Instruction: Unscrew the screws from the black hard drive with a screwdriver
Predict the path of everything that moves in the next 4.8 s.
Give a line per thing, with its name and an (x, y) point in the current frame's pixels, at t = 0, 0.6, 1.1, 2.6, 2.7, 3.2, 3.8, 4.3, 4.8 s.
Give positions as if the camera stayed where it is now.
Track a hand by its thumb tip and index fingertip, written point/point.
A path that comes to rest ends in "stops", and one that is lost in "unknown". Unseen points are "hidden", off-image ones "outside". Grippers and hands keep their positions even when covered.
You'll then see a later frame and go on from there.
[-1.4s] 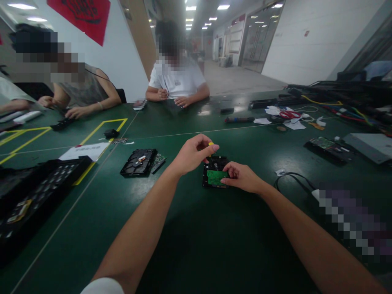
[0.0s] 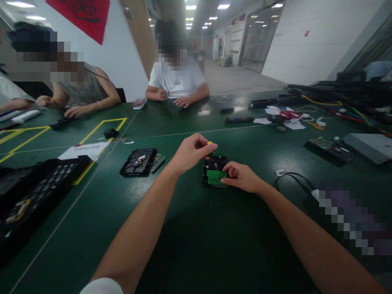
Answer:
left hand: (217, 145)/(209, 146) (216, 143)/(217, 145) (218, 146)/(212, 146) (211, 141)/(215, 140) (212, 142)/(213, 141) (211, 138)/(214, 142) (216, 143)/(210, 147) (212, 138)/(215, 145) (216, 143)/(218, 144)

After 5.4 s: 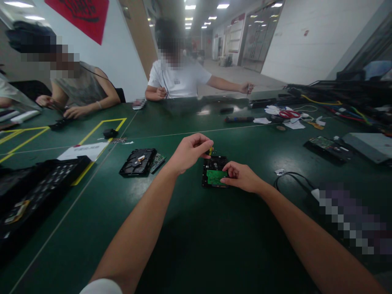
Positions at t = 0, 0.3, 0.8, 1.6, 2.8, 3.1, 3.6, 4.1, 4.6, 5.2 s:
left hand: (215, 143)/(213, 145) (213, 141)/(216, 143) (213, 140)/(212, 144) (210, 138)/(213, 143) (212, 141)/(213, 141) (208, 139)/(211, 141) (216, 145)/(209, 145) (211, 139)/(214, 143) (215, 143)/(211, 145) (217, 144)/(215, 146)
right hand: (222, 181)/(224, 172) (222, 180)/(224, 172) (222, 181)/(224, 172) (222, 181)/(224, 172) (222, 181)/(224, 172) (222, 181)/(224, 172) (222, 181)/(224, 172) (222, 180)/(224, 172) (222, 181)/(225, 172) (228, 166)/(228, 162)

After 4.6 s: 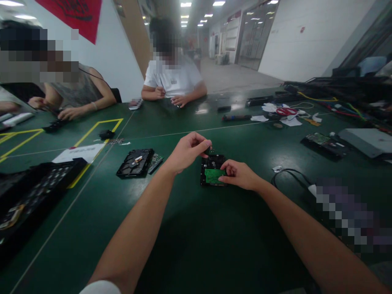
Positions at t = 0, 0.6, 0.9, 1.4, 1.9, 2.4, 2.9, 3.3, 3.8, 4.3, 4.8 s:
right hand: (220, 179)/(222, 170) (225, 164)/(225, 160) (225, 163)/(223, 165) (224, 161)/(222, 163) (222, 160)/(221, 159) (222, 163)/(221, 159) stops

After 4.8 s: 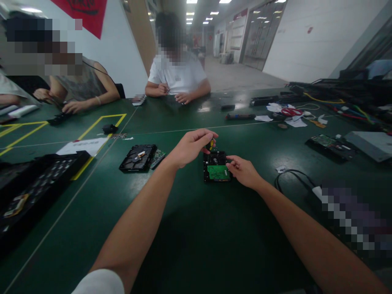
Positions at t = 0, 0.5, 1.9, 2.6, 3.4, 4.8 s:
left hand: (214, 134)/(218, 137) (215, 137)/(214, 136) (216, 135)/(216, 136) (217, 137)/(215, 136) (215, 137)/(210, 137) (210, 131)/(214, 136)

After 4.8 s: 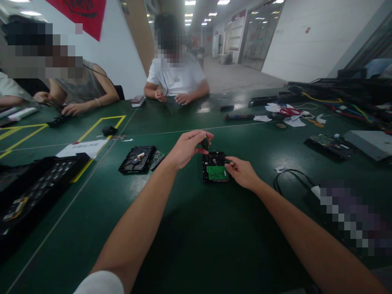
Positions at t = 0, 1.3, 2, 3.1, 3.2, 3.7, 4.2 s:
left hand: (209, 132)/(213, 137) (214, 135)/(217, 143) (217, 141)/(212, 143) (216, 140)/(206, 138) (216, 140)/(209, 138) (209, 132)/(216, 132) (214, 135)/(216, 135)

